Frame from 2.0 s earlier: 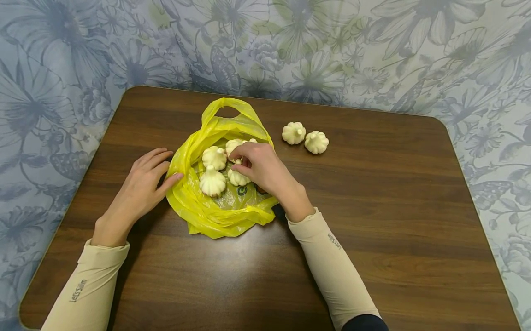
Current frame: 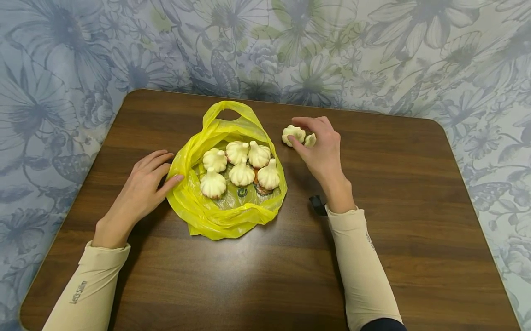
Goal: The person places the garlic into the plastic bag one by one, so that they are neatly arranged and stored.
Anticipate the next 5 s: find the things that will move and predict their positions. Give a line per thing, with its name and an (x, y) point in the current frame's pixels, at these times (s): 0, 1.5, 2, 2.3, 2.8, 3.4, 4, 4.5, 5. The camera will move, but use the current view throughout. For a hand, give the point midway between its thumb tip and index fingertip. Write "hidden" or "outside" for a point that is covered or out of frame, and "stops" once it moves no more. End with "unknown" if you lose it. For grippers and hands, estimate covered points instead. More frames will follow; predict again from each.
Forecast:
white garlic bulb: (311, 142) (318, 146) (317, 141) (315, 141) (301, 145) (272, 160) (256, 174) (256, 171) (247, 171)
right hand: (291, 127) (317, 132) (319, 125) (316, 125) (300, 129) (269, 147) (249, 162) (248, 159) (238, 159)

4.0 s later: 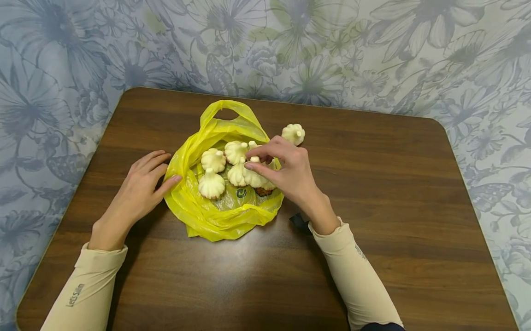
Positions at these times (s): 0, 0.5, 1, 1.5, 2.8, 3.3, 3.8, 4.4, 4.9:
white garlic bulb: (255, 174) (255, 170) (245, 169) (245, 171) (233, 197) stops
right hand: (247, 161) (247, 158) (236, 158) (236, 160) (223, 191) (223, 193) (230, 179) (252, 152) (276, 133)

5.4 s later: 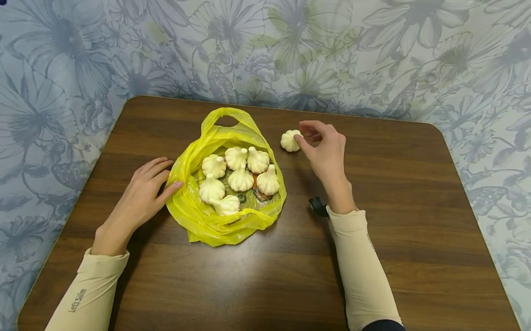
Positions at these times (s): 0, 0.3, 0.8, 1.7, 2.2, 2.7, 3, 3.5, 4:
white garlic bulb: (290, 141) (290, 141) (290, 141) (291, 142) (289, 140) (277, 143) (275, 144) (260, 156) (245, 172)
right hand: (297, 129) (297, 134) (296, 137) (300, 131) (299, 126) (287, 129) (284, 130) (267, 142) (249, 158)

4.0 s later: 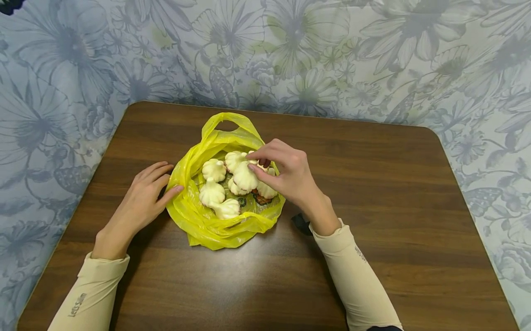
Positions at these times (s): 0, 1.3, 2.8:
white garlic bulb: (246, 176) (252, 203) (256, 200)
right hand: (249, 162) (245, 197) (324, 147)

